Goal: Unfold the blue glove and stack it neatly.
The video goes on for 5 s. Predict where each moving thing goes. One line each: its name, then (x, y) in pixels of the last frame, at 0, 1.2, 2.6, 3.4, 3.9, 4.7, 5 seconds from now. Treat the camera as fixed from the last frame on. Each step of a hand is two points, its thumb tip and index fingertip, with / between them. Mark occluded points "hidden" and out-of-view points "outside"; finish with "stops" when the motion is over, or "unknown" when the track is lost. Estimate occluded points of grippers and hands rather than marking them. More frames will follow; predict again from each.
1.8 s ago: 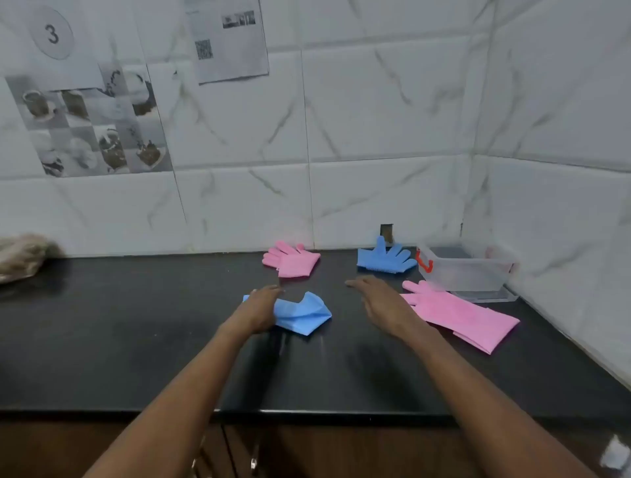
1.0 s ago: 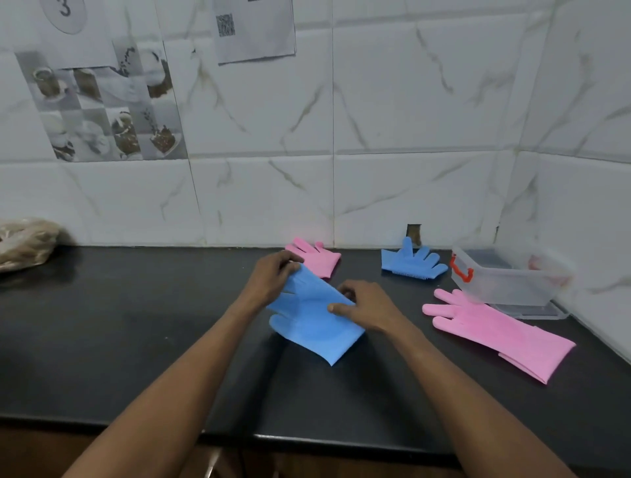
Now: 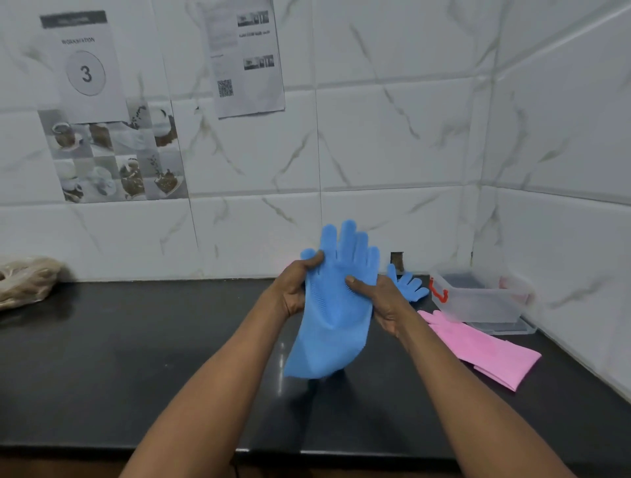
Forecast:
blue rubber glove: (333, 307) (323, 363) (327, 374) stops
blue rubber glove: (406, 287) (406, 287) (393, 283) (340, 302) (341, 332) (349, 314) (339, 285)
left hand: (328, 253)/(343, 262) (269, 326)/(275, 345) (318, 355)/(313, 333) (306, 305)/(317, 328) (331, 333)/(340, 325) (348, 328)/(344, 333) (339, 283)/(343, 267)
right hand: (344, 278)/(340, 274) (383, 353)/(391, 355) (399, 302)/(395, 297) (366, 318)/(357, 311) (376, 332)/(385, 324) (351, 285)/(358, 286) (347, 251)/(358, 245)

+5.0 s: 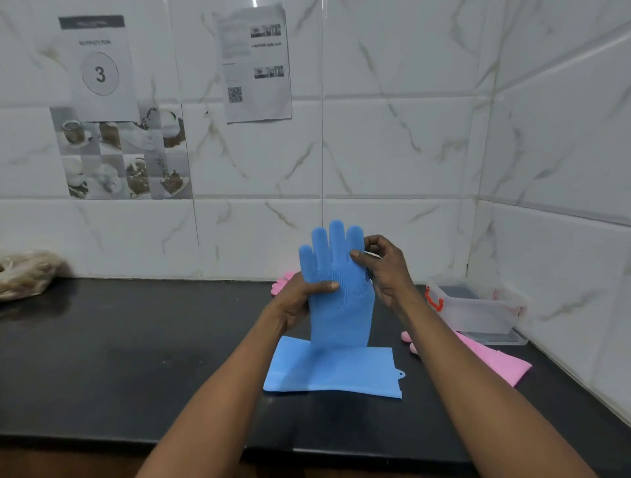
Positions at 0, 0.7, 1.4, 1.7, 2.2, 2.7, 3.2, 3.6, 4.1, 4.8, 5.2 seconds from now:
blue rubber glove: (325, 369) (325, 369) (325, 369) (325, 369) (325, 369) (325, 369) (325, 369) (325, 385) (309, 384) (282, 379) (303, 382)
blue rubber glove: (340, 288) (345, 301) (324, 291) (312, 319) (322, 360) (321, 360) (322, 361) (330, 362) (315, 362) (292, 353) (310, 354)
left hand: (340, 286)/(343, 271) (334, 256)/(328, 249) (306, 278)/(314, 280) (272, 309)/(278, 296) (266, 342)/(262, 344) (270, 348)/(263, 347) (270, 349)/(258, 342) (322, 359)/(328, 355) (309, 319)/(317, 337) (313, 358)/(324, 360) (315, 351)/(322, 353)
right hand: (349, 255)/(359, 250) (358, 264)/(351, 262) (373, 299)/(357, 327) (370, 322)/(371, 321) (383, 350)/(385, 357) (383, 361)/(388, 360) (388, 358)/(394, 358) (381, 378)/(397, 369) (350, 342)/(344, 331) (337, 356)/(354, 359) (342, 350)/(346, 346)

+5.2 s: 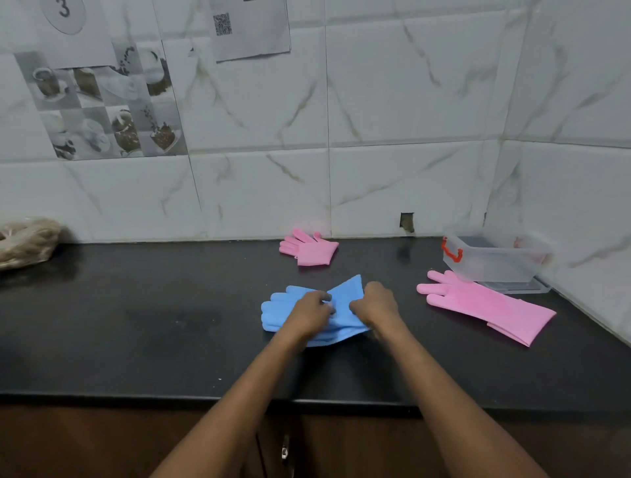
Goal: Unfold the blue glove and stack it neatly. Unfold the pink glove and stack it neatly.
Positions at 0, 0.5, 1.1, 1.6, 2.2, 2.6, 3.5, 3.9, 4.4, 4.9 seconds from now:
blue rubber glove: (320, 339) (300, 334) (275, 334) (283, 331) (272, 311) (268, 321) (294, 334) (325, 306) stops
blue rubber glove: (325, 310) (312, 308) (289, 311) (296, 309) (274, 296) (272, 303) (277, 315) (271, 300) stops
pink rubber glove: (487, 306) (487, 306) (487, 306) (487, 306) (487, 306) (487, 306) (487, 306) (478, 302) (372, 315) (393, 257)
left hand: (329, 307)/(337, 309) (317, 289)/(315, 292) (280, 308)/(286, 306) (283, 298)/(262, 304) (254, 290)/(254, 296) (246, 300)/(243, 282) (295, 296)/(282, 273) (367, 299)/(361, 318) (353, 293)/(347, 293) (379, 214)/(388, 209)
right hand: (357, 305)/(362, 301) (303, 311)/(322, 291) (279, 351)/(280, 305) (265, 351)/(282, 304) (282, 307)/(282, 304) (289, 309)/(299, 302) (397, 310)/(399, 306) (463, 298)/(455, 299) (384, 301)/(379, 305) (407, 227)/(405, 220)

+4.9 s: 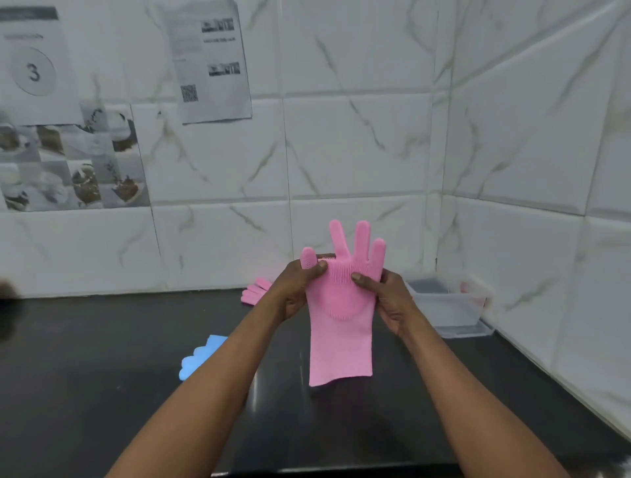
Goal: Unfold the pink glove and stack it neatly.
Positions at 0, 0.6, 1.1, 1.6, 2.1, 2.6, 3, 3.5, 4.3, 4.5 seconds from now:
pink rubber glove: (342, 306) (333, 300) (358, 309) (332, 320) (341, 375) (344, 383) stops
pink rubber glove: (256, 293) (256, 293) (256, 293) (256, 293) (256, 293) (256, 293) (256, 293) (273, 292) (313, 321) (318, 307)
left hand: (327, 265)/(336, 259) (326, 254)/(328, 252) (351, 275)/(357, 269) (287, 299)/(295, 288) (282, 367)/(275, 365) (295, 346)/(298, 345) (317, 334)/(305, 348) (278, 300)/(269, 302) (349, 334)/(359, 331) (308, 314)/(332, 332)
right hand: (351, 277)/(352, 269) (339, 258)/(337, 251) (336, 257)/(344, 243) (395, 331)/(388, 322) (401, 361)/(410, 371) (402, 344)/(408, 329) (365, 374)/(374, 345) (363, 369)/(374, 340) (345, 320)/(352, 316) (330, 302)/(346, 285)

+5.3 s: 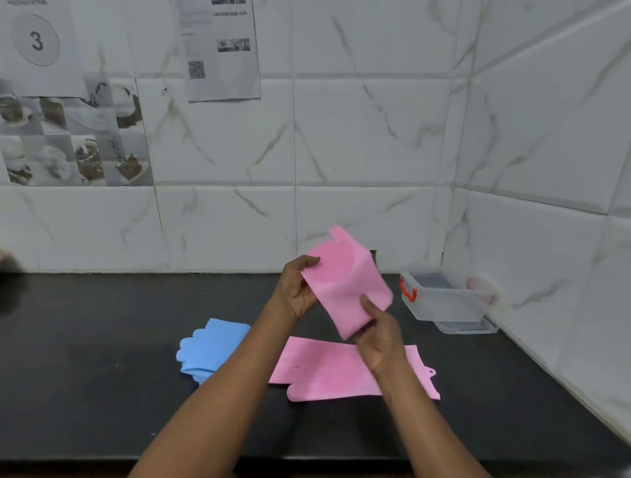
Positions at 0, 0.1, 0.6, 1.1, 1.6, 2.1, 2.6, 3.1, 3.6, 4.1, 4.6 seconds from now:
pink rubber glove: (340, 371) (340, 371) (340, 371) (340, 371) (340, 371) (340, 371) (340, 371) (340, 371) (340, 371) (333, 389) (325, 383)
pink rubber glove: (345, 281) (353, 283) (323, 270) (314, 303) (334, 306) (343, 364) (343, 364) (346, 366) (347, 359) (343, 359) (333, 360)
left hand: (325, 262)/(335, 257) (318, 274)/(329, 274) (265, 304)/(317, 333) (273, 293)/(293, 285) (250, 277)/(281, 278) (283, 353)/(276, 351) (285, 362)/(274, 355) (313, 340)/(310, 322) (384, 399)/(393, 375) (383, 388)/(383, 387) (392, 381)/(393, 370)
right hand: (358, 297)/(359, 294) (367, 286)/(376, 276) (320, 247)/(324, 248) (376, 335)/(372, 324) (395, 314)/(393, 302) (401, 355)/(410, 356) (403, 356)/(409, 354) (415, 358)/(418, 354) (438, 365)/(428, 361) (428, 370)/(441, 382) (405, 366)/(414, 360)

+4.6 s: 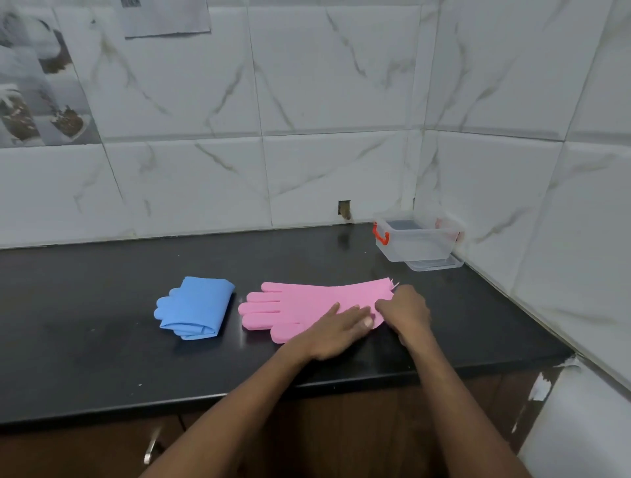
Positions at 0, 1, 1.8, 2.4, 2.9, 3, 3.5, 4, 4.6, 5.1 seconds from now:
pink rubber glove: (306, 323) (305, 326) (286, 325) (255, 320) (254, 320) (252, 320) (261, 325) (244, 283) (191, 312) (178, 314)
pink rubber glove: (314, 304) (317, 303) (303, 300) (267, 302) (263, 305) (261, 305) (271, 309) (255, 261) (200, 290) (190, 292)
left hand: (368, 316)/(370, 307) (306, 279)/(302, 267) (307, 314)/(312, 309) (268, 292)/(268, 293) (266, 286)/(244, 289) (265, 288)/(244, 294) (259, 280)/(249, 288) (242, 230)/(251, 263) (198, 288)/(176, 298) (181, 281)/(160, 298)
right hand: (381, 303)/(389, 297) (317, 331)/(319, 320) (326, 306)/(335, 291) (253, 338)/(282, 287) (258, 334)/(276, 288) (251, 332)/(271, 291) (268, 302)/(281, 300) (254, 267)/(260, 265) (195, 287)/(224, 284) (202, 292)/(216, 281)

